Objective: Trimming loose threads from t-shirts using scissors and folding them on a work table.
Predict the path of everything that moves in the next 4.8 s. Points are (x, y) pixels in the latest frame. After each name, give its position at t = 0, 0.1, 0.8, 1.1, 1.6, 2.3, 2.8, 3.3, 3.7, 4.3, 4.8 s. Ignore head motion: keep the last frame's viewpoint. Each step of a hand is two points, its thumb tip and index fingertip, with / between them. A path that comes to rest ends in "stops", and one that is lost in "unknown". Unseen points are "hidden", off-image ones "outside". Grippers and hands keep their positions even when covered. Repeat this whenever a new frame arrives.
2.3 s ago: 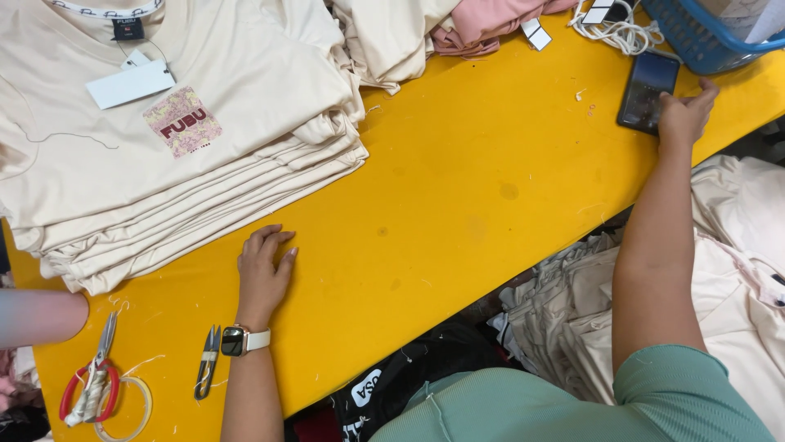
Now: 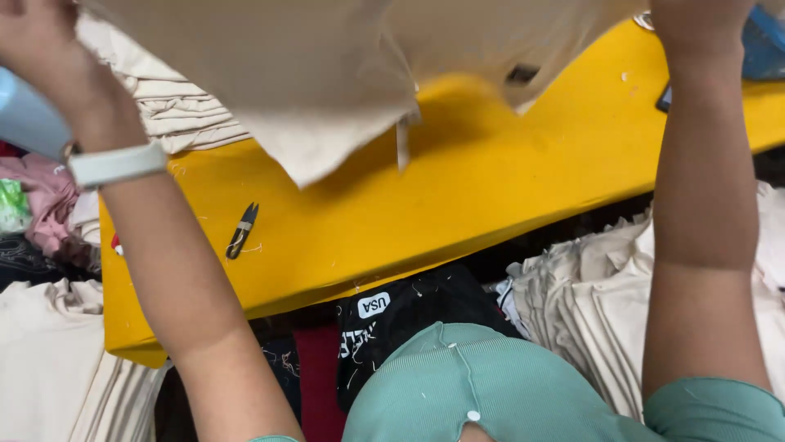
cream FUBU t-shirt with hang tags: (356, 61) (322, 28) (389, 194) (385, 198) (390, 194) (389, 194) (385, 194) (386, 193) stops
left hand: outside (13, 32)/(5, 16) (244, 229)/(244, 224) (241, 230)/(239, 229) (243, 224)/(239, 224) (245, 226)/(242, 226) (244, 222)/(241, 221) (244, 223)/(241, 220) stops
right hand: (618, 32)/(618, 39) (637, 25)/(629, 33) (705, 86)/(698, 65) (718, 100)/(696, 88) (688, 101)/(734, 79) (722, 87)/(732, 63) (729, 84)/(718, 64) (684, 96)/(748, 55) (726, 90)/(749, 68) (683, 97)/(749, 61) (684, 95)/(740, 65)

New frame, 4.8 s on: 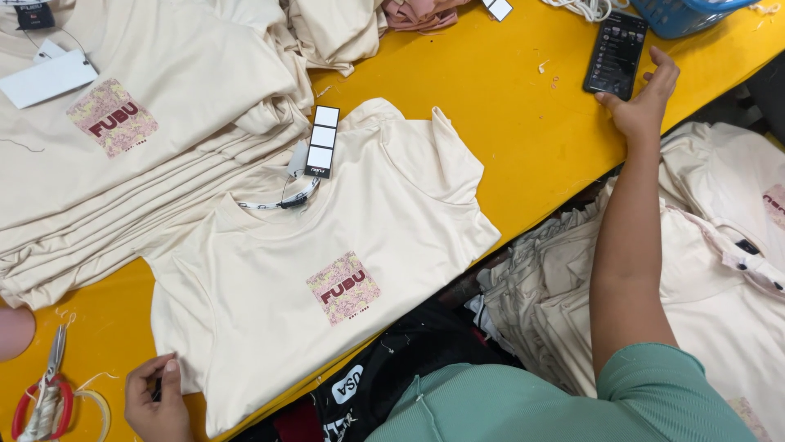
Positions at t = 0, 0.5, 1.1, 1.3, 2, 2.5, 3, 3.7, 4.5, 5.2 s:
cream FUBU t-shirt with hang tags: (326, 260) (334, 251) (332, 253) (330, 253) (333, 240) (338, 248) (332, 256) (330, 254) (333, 249) (310, 253)
black thread snips: (156, 389) (156, 389) (156, 389) (156, 389) (156, 389) (156, 389) (156, 389) (137, 373) (258, 282) (247, 288)
left hand: (169, 360)/(167, 361) (179, 356)/(177, 354) (176, 356)/(175, 353) (174, 355)/(173, 354) (224, 213)/(221, 194) (267, 330)/(269, 330) (188, 310)/(184, 297) (128, 406)/(123, 389) (264, 288)/(248, 286) (251, 294)/(242, 285)
right hand: (601, 88)/(650, 50) (604, 77)/(652, 42) (652, 50)/(643, 29) (645, 47)/(639, 22) (363, 151)/(351, 135) (452, 215)/(441, 217) (288, 289)/(272, 290) (279, 264)/(277, 266) (283, 268)/(281, 271) (291, 279)/(309, 284)

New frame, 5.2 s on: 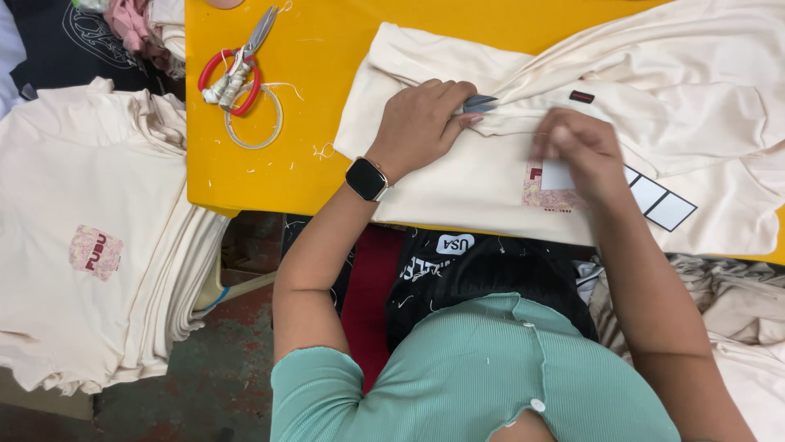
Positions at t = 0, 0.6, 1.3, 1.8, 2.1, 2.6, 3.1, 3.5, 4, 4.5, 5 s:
cream FUBU t-shirt with hang tags: (577, 117) (602, 131) (581, 129) (580, 125) (578, 131) (577, 141) (573, 139) (608, 124) (577, 130) (572, 128) (578, 131)
black thread snips: (475, 104) (486, 118) (411, 42) outside (497, 104) (491, 114) (489, 115) (579, 141) (734, 129) (733, 141) (738, 127)
left hand: (477, 114)/(469, 97) (485, 128)/(473, 110) (422, 58)/(412, 45) outside (495, 139)/(488, 101) (494, 151)/(491, 108) (503, 158)/(489, 112) (598, 164)/(585, 132) (745, 144)/(727, 129) (732, 149)/(723, 133) (742, 145)/(726, 131)
right hand: (542, 131)/(545, 149) (522, 116)/(519, 118) (474, 171)/(476, 137) (481, 189)/(481, 153) (593, 191)/(619, 160) (647, 222)/(659, 217) (620, 178)/(644, 169) (727, 178)/(744, 167) (752, 144)/(746, 145) (770, 136)/(768, 139) (777, 143)/(777, 142)

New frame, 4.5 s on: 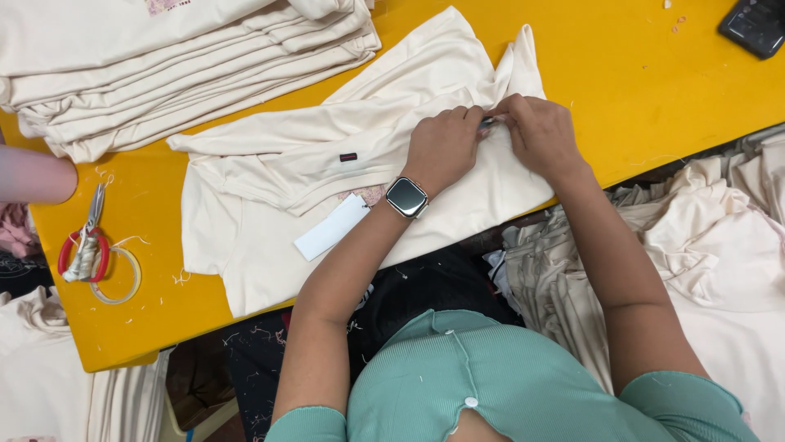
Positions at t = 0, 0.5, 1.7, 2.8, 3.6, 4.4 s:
black thread snips: (486, 123) (475, 114) (466, 127) (468, 122) stops
left hand: (482, 130)/(475, 121) (478, 127)/(469, 121) (442, 138)/(457, 126) (468, 130)/(462, 124) (462, 123)/(452, 119) (466, 128)/(455, 120)
right hand: (500, 110)/(502, 113) (504, 114)/(505, 113) (491, 118)/(488, 123) (500, 114)/(496, 114) (510, 126)/(498, 119) (512, 119)/(499, 112)

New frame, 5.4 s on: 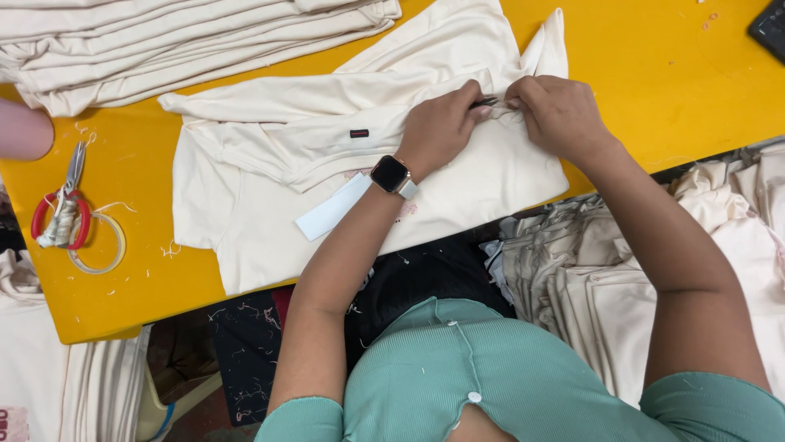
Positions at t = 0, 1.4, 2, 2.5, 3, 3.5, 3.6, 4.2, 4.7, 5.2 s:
cream FUBU t-shirt with hang tags: (372, 142) (370, 149) (365, 150) (356, 148) (354, 142) (348, 137) (347, 135) (351, 135) (353, 134) (346, 156)
black thread snips: (483, 102) (250, 158) (251, 178) (268, 162) (321, 167) (326, 164) (323, 162) (348, 162) (354, 157) (189, 159)
left hand: (487, 108)/(474, 106) (268, 167)/(246, 147) (260, 175)/(249, 165) (275, 167)/(264, 159) (327, 173)/(321, 163) (334, 172)/(325, 162) (330, 169)/(322, 161) (345, 170)/(336, 164) (354, 166)/(341, 160) (214, 161)/(203, 147)
right hand: (520, 101)/(517, 98) (461, 101)/(470, 85) (480, 126)/(471, 120) (433, 157)/(427, 129) (367, 151)/(363, 151) (356, 161)/(355, 156) (348, 181)/(359, 159) (369, 149)/(361, 143) (366, 148)/(362, 138) (365, 188)/(365, 186)

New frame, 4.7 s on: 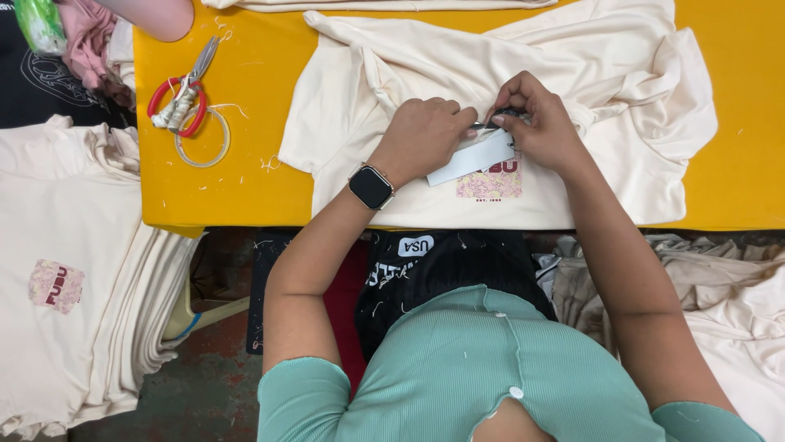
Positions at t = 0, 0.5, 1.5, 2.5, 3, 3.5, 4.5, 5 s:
cream FUBU t-shirt with hang tags: (488, 101) (496, 117) (489, 128) (508, 122) (525, 128) (528, 126) (527, 112) (522, 118)
black thread snips: (476, 125) (346, 76) (393, 129) (479, 127) (478, 149) (525, 159) (507, 125) (492, 121)
left hand: (473, 134)/(461, 124) (369, 85)/(362, 68) (414, 147)/(403, 133) (489, 146)/(482, 114) (509, 162)/(493, 149) (523, 167)/(523, 143) (523, 152)/(516, 133) (515, 141)/(501, 128)
right hand: (498, 118)/(502, 106) (494, 156)/(495, 153) (460, 133)/(458, 113) (545, 168)/(556, 123) (547, 165)/(558, 142) (539, 167)/(540, 161) (538, 173)/(549, 123) (556, 165)/(560, 121)

